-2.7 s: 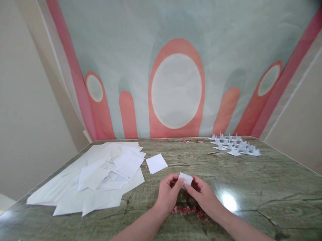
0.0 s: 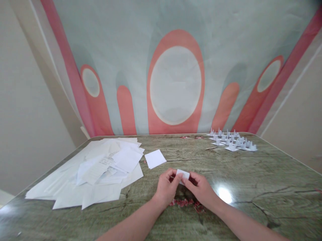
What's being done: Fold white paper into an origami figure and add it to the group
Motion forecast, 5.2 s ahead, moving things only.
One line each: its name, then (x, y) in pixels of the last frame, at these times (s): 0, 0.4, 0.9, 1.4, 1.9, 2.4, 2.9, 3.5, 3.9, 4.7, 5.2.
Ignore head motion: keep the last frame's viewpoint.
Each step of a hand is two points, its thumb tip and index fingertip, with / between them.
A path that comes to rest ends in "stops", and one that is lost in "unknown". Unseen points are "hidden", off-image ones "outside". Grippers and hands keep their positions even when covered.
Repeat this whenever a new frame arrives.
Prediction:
small folded white paper: (183, 175) (183, 179) (178, 174) (180, 178) (185, 175) (185, 174) (181, 175) (186, 176) (187, 175) (187, 173) (190, 174)
left hand: (183, 174)/(183, 178) (181, 173)/(181, 180) (174, 168)/(175, 176) (177, 170)/(177, 176) (183, 174)/(184, 182) (182, 174)/(183, 178) (180, 173)/(178, 169) (180, 171)/(180, 170) (180, 171)/(181, 173) (187, 182)/(185, 178) (186, 181)/(184, 178)
right hand: (183, 180)/(185, 185) (183, 182)/(188, 189) (182, 181)/(186, 191) (186, 175)/(184, 177) (189, 171)/(189, 176) (190, 171)/(189, 175) (187, 174)/(187, 174) (190, 170)/(187, 168) (190, 170)/(188, 168) (190, 171)/(190, 167) (191, 169)/(191, 170)

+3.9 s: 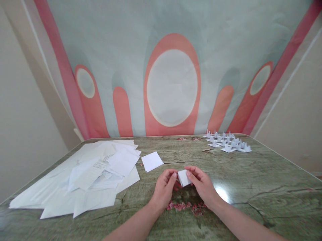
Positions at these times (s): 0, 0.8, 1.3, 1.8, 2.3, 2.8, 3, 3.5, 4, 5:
small folded white paper: (184, 178) (184, 175) (187, 176) (187, 179) (184, 178) (182, 176) (184, 178) (185, 182) (186, 186) (186, 185)
left hand: (177, 174)/(179, 175) (184, 185)/(182, 181) (183, 184)/(181, 181) (186, 186)/(181, 183) (181, 180)/(176, 174) (177, 178)/(179, 176) (177, 181)/(185, 181) (176, 190)/(184, 185) (185, 202)/(188, 191) (184, 204)/(186, 193)
right hand: (187, 172)/(185, 170) (188, 173)/(187, 169) (188, 172)/(188, 173) (188, 173)/(189, 176) (188, 172)/(188, 172) (188, 172)/(186, 170) (188, 173)/(187, 173) (188, 178)/(188, 178) (190, 184)/(188, 183) (192, 194)/(188, 192)

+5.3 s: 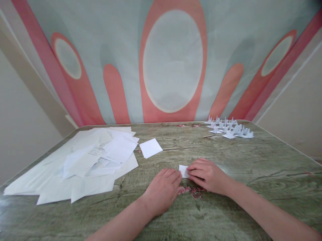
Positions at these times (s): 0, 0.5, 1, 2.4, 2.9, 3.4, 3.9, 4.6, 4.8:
right hand: (191, 178)/(189, 178) (189, 172)/(189, 174) (189, 171)/(189, 174) (189, 170)/(190, 173) (188, 169)/(191, 172) (189, 169)/(190, 172) (188, 170)/(190, 170) (191, 172)/(184, 170) (191, 175)/(184, 171)

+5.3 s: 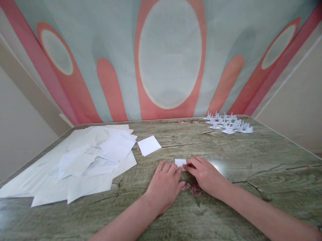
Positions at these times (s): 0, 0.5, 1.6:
left hand: (185, 183)/(183, 170) (185, 183)/(183, 170) (175, 176)/(181, 168)

